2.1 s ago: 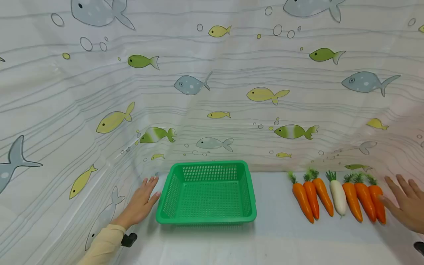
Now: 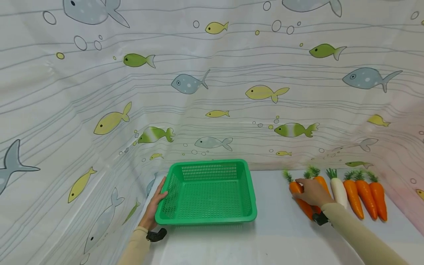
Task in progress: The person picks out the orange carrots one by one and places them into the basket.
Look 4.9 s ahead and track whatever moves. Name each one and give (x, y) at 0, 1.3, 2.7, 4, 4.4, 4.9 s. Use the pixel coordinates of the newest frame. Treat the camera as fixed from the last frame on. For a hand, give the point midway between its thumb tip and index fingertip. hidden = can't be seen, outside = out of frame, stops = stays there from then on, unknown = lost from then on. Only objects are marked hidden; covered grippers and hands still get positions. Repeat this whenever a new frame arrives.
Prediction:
green plastic basket: (207, 194) (223, 193) (253, 191) stops
orange carrot: (300, 198) (313, 191) (297, 179) (253, 182) (239, 186) (231, 191)
left hand: (161, 185) (176, 184) (204, 180) stops
right hand: (292, 190) (309, 178) (295, 167) (250, 173) (237, 177) (229, 181)

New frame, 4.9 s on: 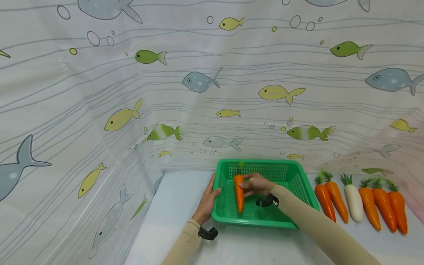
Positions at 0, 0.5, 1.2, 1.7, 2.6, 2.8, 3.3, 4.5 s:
orange carrot: (239, 192) (236, 194) (228, 196) stops
right hand: (237, 182) (234, 186) (227, 188) stops

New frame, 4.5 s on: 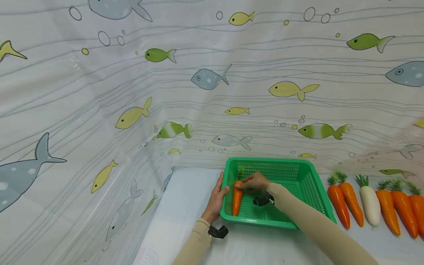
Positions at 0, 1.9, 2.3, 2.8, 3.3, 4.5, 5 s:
orange carrot: (339, 205) (339, 205) (339, 205) (339, 205) (336, 202) (341, 185) (340, 177)
right hand: (237, 186) (338, 191) (335, 191) (331, 192) (328, 191) (334, 172) (336, 164)

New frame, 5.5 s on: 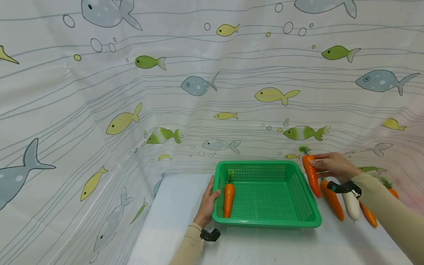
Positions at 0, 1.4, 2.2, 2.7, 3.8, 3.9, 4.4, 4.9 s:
orange carrot: (311, 174) (268, 183) (251, 189) (243, 194) (242, 197) stops
right hand: (310, 160) (263, 171) (247, 178) (239, 182) (237, 187) (237, 188) (236, 191) (237, 192)

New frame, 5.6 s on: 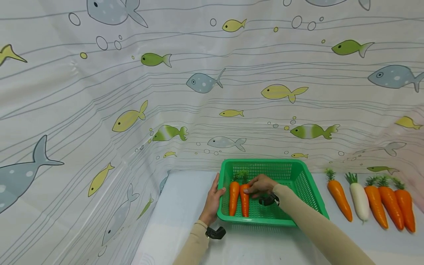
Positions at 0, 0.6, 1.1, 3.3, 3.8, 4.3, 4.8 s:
right hand: (242, 190) (243, 189) (256, 187) (334, 187) (328, 186) (326, 185) (327, 181)

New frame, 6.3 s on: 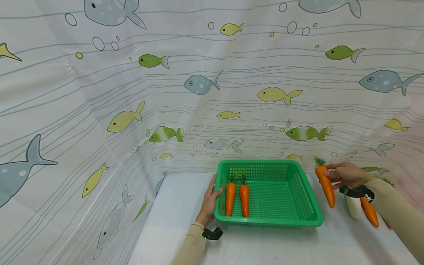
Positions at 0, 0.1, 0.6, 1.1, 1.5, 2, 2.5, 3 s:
orange carrot: (326, 185) (326, 184) (315, 182) (307, 183) (297, 185) (285, 189) (276, 193) (268, 196)
right hand: (323, 171) (323, 170) (311, 168) (301, 169) (289, 172) (278, 177) (271, 180) (265, 183)

